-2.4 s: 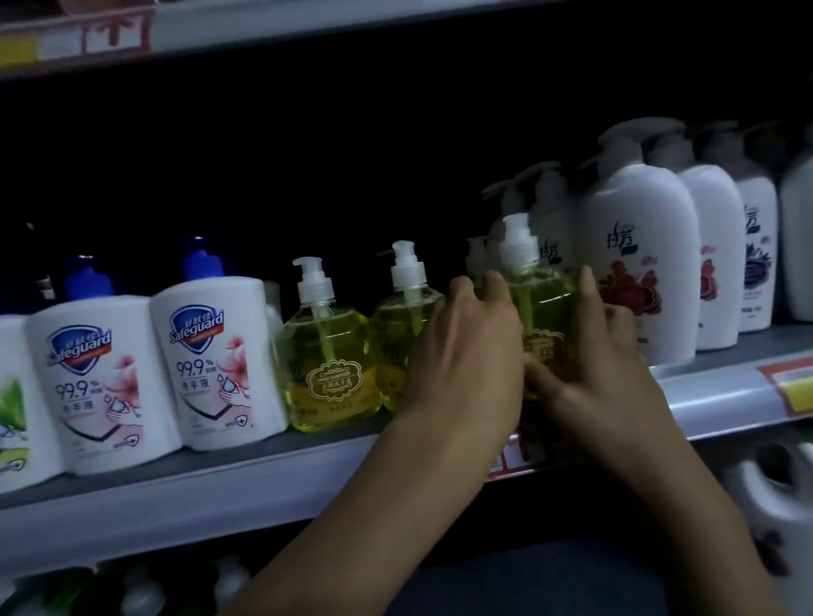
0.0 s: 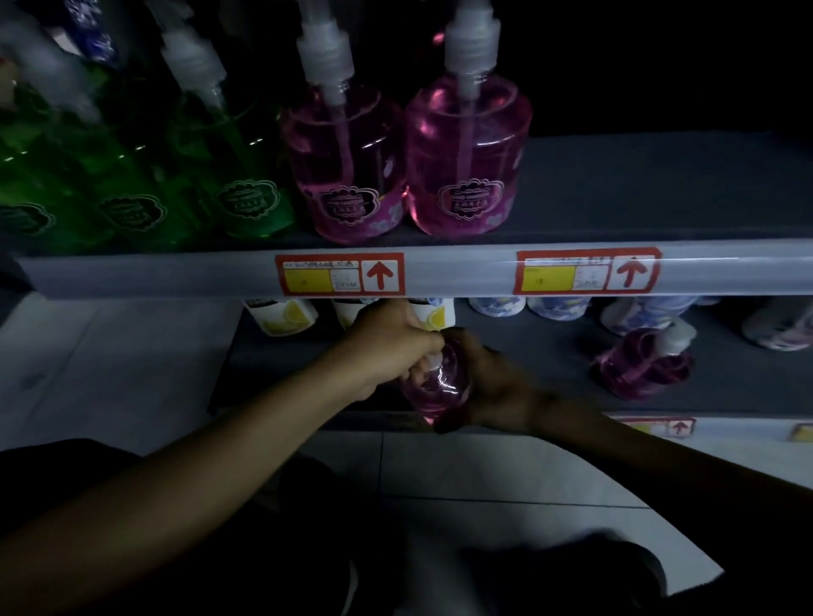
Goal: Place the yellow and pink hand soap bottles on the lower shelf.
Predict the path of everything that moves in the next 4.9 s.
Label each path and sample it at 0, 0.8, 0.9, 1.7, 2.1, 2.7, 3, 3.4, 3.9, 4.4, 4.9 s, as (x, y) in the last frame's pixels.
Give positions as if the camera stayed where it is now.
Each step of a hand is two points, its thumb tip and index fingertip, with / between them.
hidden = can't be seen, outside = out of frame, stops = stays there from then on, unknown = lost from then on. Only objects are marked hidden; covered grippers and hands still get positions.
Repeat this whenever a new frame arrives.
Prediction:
pink hand soap pump bottle: (438, 381) (684, 232) (707, 206) (743, 179) (755, 185) (617, 135) (584, 151) (584, 129) (552, 97) stops
left hand: (434, 344)/(432, 356) (665, 333)/(633, 203) (717, 322)/(656, 159) (790, 292)/(748, 86) (790, 276)/(728, 62) (493, 192)/(513, 74) (487, 191)/(507, 71) (495, 183)/(517, 62) (562, 195)/(584, 153) (583, 401)/(580, 357) (601, 400)/(598, 349)
right hand: (436, 424)/(438, 350) (777, 244)/(679, 196) (739, 219)/(706, 156) outside/(757, 112) (763, 180)/(762, 99) (594, 153)/(626, 50) (588, 197)/(591, 69) (584, 163)/(628, 62) (645, 146)/(647, 109) (691, 390)/(674, 337) (675, 347)/(669, 329)

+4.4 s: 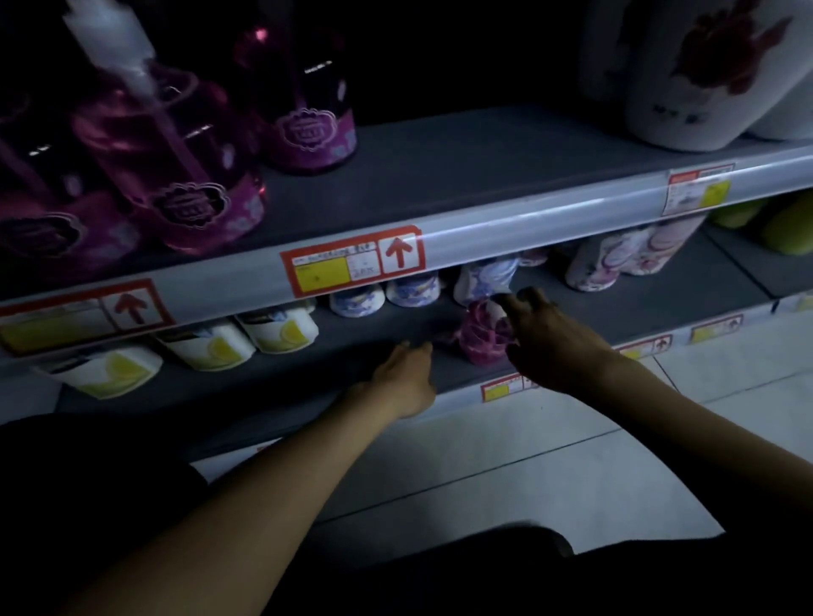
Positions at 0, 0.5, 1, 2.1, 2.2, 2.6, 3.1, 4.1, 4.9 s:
pink hand soap pump bottle: (485, 333) (483, 332) (455, 358) (427, 221) (423, 192) (392, 126) (301, 125) (299, 134) (299, 134)
left hand: (432, 380)/(427, 338) (450, 375)/(444, 327) (437, 378)/(450, 339) (513, 317)/(422, 172) (512, 305)/(389, 153) (295, 145)/(319, 187) (190, 168)/(167, 43) (193, 164)/(176, 52) (164, 175)/(135, 47)
right hand: (512, 346)/(494, 301) (499, 310)/(491, 294) (456, 329)/(446, 302) (417, 6)/(397, 113) outside/(411, 54) outside outside/(260, 9) (322, 72)/(314, 68) (260, 41)/outside

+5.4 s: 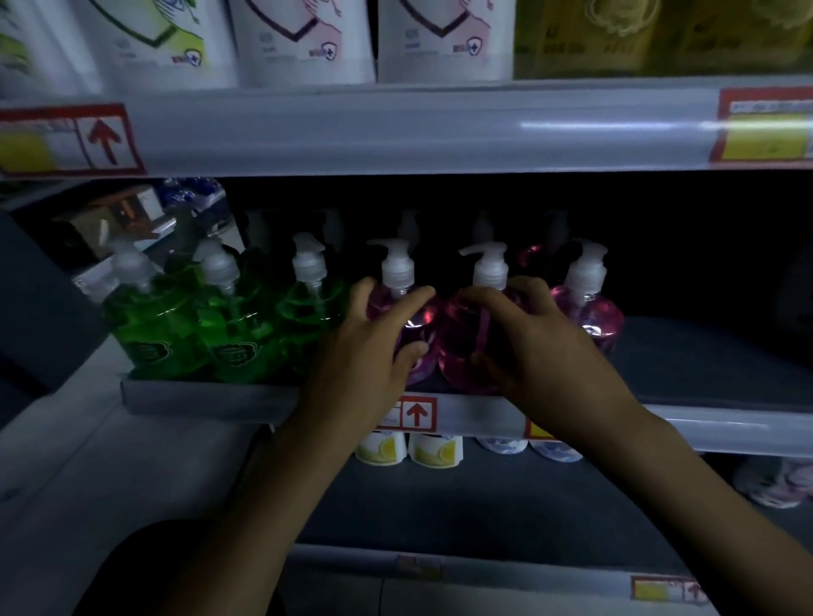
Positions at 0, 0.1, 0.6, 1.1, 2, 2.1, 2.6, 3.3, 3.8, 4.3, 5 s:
left hand: (424, 338)/(427, 275) (426, 345)/(432, 278) (249, 336)/(249, 273) (131, 308)/(153, 289) (99, 312)/(99, 285) outside/(8, 202) outside outside outside outside outside
right hand: (473, 355)/(463, 285) (477, 354)/(464, 285) (292, 344)/(275, 268) (304, 370)/(272, 302) (203, 333)/(163, 269) (121, 223)/(109, 163) outside outside outside outside outside

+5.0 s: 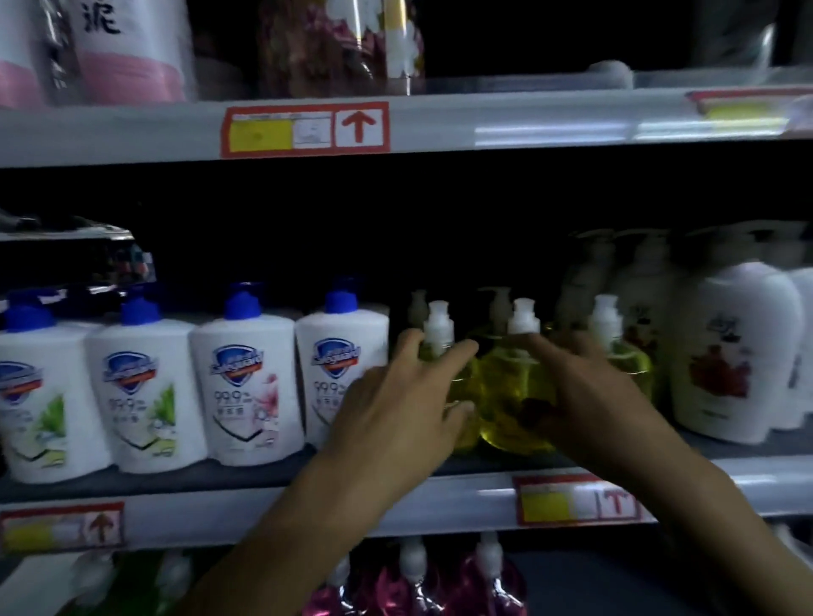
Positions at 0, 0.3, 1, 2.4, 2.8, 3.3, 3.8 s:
yellow hand soap pump bottle: (620, 371) (620, 371) (586, 393) (592, 391) stops
left hand: (477, 390)/(480, 325) (466, 400)/(470, 344) (537, 408)/(553, 344) (456, 414)/(465, 356) (355, 341)/(365, 286) (379, 339)/(372, 300) (297, 348)/(300, 319)
right hand: (518, 405)/(502, 327) (508, 410)/(487, 332) (582, 413)/(571, 336) (593, 344)/(602, 311) (410, 402)/(399, 339) (422, 404)/(402, 347) (349, 374)/(349, 298)

